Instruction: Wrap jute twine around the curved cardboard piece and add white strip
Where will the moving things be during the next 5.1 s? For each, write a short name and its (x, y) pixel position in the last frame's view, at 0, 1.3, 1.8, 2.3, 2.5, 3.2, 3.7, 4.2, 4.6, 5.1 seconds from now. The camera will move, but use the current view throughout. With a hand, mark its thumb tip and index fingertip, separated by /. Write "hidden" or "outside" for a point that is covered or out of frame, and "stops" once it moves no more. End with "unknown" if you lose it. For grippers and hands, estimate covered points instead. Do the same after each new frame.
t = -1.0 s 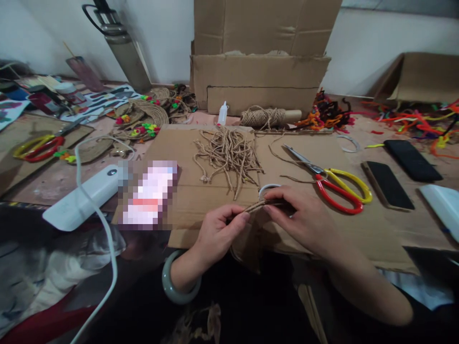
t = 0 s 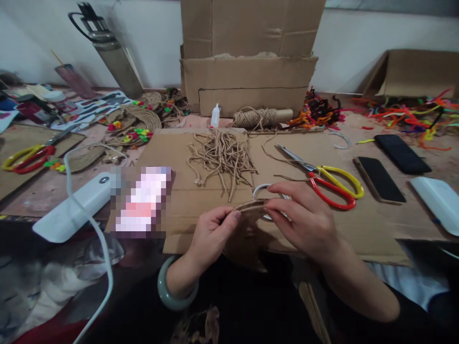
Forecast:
curved cardboard piece: (241, 241) (243, 251) (242, 253) (240, 251) (240, 251) (231, 235) (241, 207) (244, 210) (243, 211) (238, 207)
jute twine strand: (250, 204) (249, 211) (249, 215) (250, 209) (248, 211) (241, 164) (243, 157) (251, 160) (252, 161) (258, 147)
left hand: (238, 213)/(244, 220) (242, 216)/(247, 218) (245, 217)/(250, 220) (241, 213)/(245, 220) (242, 214)/(246, 221) (228, 181)/(227, 185) (240, 164)/(242, 168) (249, 164)/(244, 173) (248, 165)/(244, 172) (236, 163)/(234, 167)
right hand: (270, 207)/(267, 207) (261, 210)/(254, 210) (257, 214)/(249, 215) (251, 212)/(251, 212) (253, 212)/(253, 216) (286, 160)/(288, 175) (254, 165)/(255, 159) (270, 149)/(265, 149) (269, 152)/(267, 153) (326, 123)/(326, 126)

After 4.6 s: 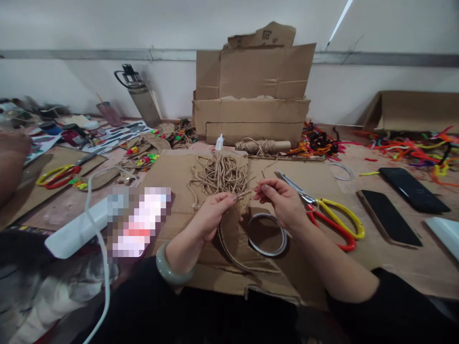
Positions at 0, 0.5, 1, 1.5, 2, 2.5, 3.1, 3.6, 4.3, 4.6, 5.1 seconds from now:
curved cardboard piece: (233, 244) (230, 238) (229, 237) (228, 237) (226, 233) (227, 233) (224, 231) (227, 239) (225, 239) (226, 243) (230, 245)
jute twine strand: (245, 193) (251, 180) (238, 186) (236, 185) (235, 180) (226, 181) (227, 181) (234, 185) (234, 187) (239, 191) (243, 197)
left hand: (240, 198)/(237, 203) (230, 194)/(229, 197) (228, 192)/(227, 197) (228, 192)/(227, 196) (223, 189)/(223, 194) (219, 187)/(221, 193) (220, 188)/(221, 193) (226, 190)/(226, 195) (228, 191)/(227, 196) (232, 194)/(231, 199) (237, 200)/(240, 198)
right hand: (261, 185)/(260, 185) (313, 163)/(315, 164) (284, 187)/(280, 183) (283, 185)/(278, 185) (324, 160)/(315, 160) (262, 200)/(253, 187) (246, 188)/(244, 189) (260, 191)/(258, 191) (253, 194)/(249, 194) (264, 180)/(261, 177) (251, 199)/(248, 201)

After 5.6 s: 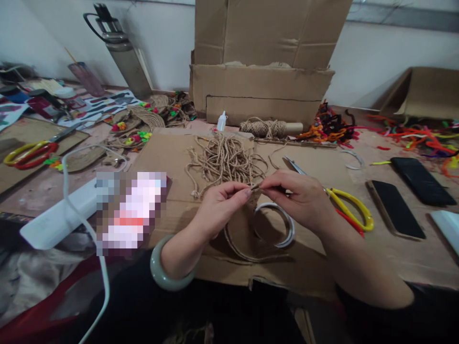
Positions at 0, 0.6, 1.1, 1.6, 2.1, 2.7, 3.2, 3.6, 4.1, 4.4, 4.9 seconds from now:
curved cardboard piece: (240, 237) (242, 240) (238, 245) (240, 247) (236, 243) (238, 244) (241, 247) (238, 256) (241, 243) stops
jute twine strand: (255, 188) (255, 195) (253, 195) (254, 195) (252, 183) (255, 180) (247, 179) (239, 168) (235, 169) stops
red and yellow handled scissors: (330, 195) (330, 195) (330, 195) (330, 195) (329, 196) (379, 166) (358, 201) (335, 239) (297, 227) (290, 222) (289, 220)
left hand: (252, 191)/(255, 190) (256, 198)/(254, 201) (254, 199)/(251, 206) (257, 198)/(254, 202) (246, 191)/(242, 197) (246, 191)/(240, 194) (240, 186)/(235, 191) (229, 181)/(225, 186) (228, 179)/(225, 184) (227, 180)/(225, 182) (232, 181)/(228, 185)
right hand: (263, 189)/(258, 191) (260, 195)/(258, 196) (256, 196)/(253, 198) (255, 195)/(254, 200) (325, 194)/(325, 193) (390, 186)/(377, 170) unknown

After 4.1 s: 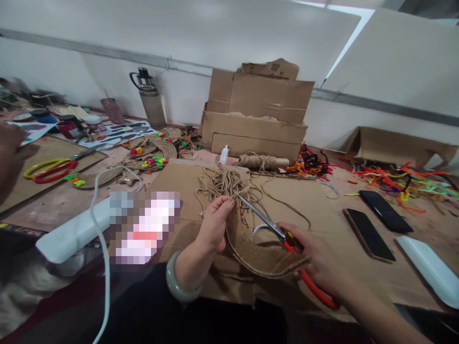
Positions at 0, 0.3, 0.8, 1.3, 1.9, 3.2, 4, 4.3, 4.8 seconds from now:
curved cardboard piece: (248, 253) (248, 255) (249, 256) (248, 254) (248, 252) (248, 253) (245, 269) stops
jute twine strand: (241, 193) (240, 193) (242, 194) (242, 194) (242, 193) (270, 189) stops
red and yellow handled scissors: (290, 242) (285, 238) (285, 237) (283, 237) (282, 237) (298, 231) (301, 219) stops
left hand: (238, 200)/(234, 204) (237, 201)/(233, 203) (240, 202)/(236, 205) (239, 201)/(235, 206) (240, 201)/(235, 205) (241, 201)/(236, 206) (258, 218)/(253, 222) stops
right hand: (285, 250)/(272, 229) (278, 247)/(268, 228) (272, 244)/(269, 225) (275, 244)/(271, 227) (280, 245)/(271, 229) (285, 233)/(285, 219) (257, 210)/(261, 224) (255, 214)/(260, 225) (257, 214)/(260, 223)

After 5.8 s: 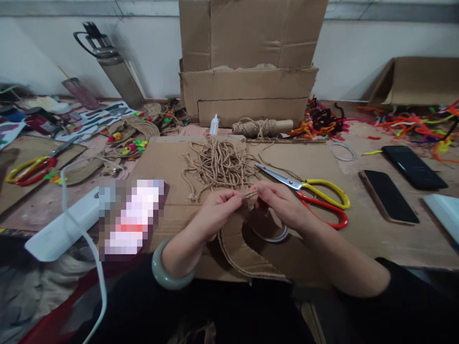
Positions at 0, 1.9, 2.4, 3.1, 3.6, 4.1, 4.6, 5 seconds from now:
curved cardboard piece: (234, 248) (244, 182) (249, 176) (251, 169) (253, 165) (248, 163) (243, 163) (233, 172)
left hand: (248, 198)/(246, 206) (229, 181)/(231, 191) (224, 178)/(230, 189) (227, 180)/(224, 189) (230, 182)/(226, 191) (223, 179)/(220, 186) (229, 182)/(228, 176) (225, 180)/(229, 186)
right hand: (250, 189)/(254, 205) (267, 177)/(270, 182) (275, 172)/(275, 175) (278, 170)/(279, 173) (280, 168)/(282, 171) (279, 172)/(280, 171) (265, 185)/(264, 182) (257, 192)/(255, 191)

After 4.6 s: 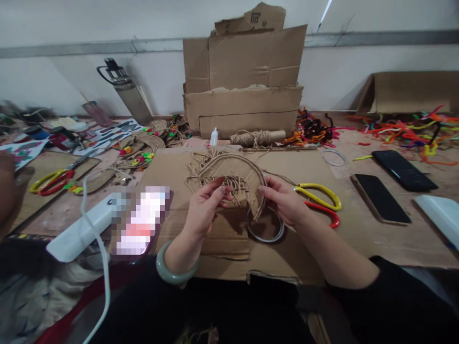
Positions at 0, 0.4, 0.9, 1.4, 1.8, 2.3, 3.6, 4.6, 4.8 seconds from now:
curved cardboard piece: (238, 169) (230, 178) (223, 177) (223, 178) (227, 179) (249, 176) (239, 192) stops
white tape roll: (265, 225) (265, 225) (265, 224) (269, 216) (283, 213) (283, 220) (253, 206) (247, 202) (246, 201)
left hand: (226, 186)/(226, 182) (223, 184)/(227, 190) (215, 183)/(220, 189) (215, 183)/(219, 190) (221, 184)/(223, 191) (191, 178)/(195, 173) (241, 202)/(245, 212) (235, 194)/(240, 202) (233, 193)/(239, 202)
right hand: (258, 188)/(258, 186) (252, 195)/(251, 195) (267, 207)/(263, 208) (271, 195)/(263, 195) (273, 187)/(272, 185) (265, 195)/(274, 201) (256, 202)/(252, 205) (261, 192)/(253, 189) (262, 191)/(258, 193)

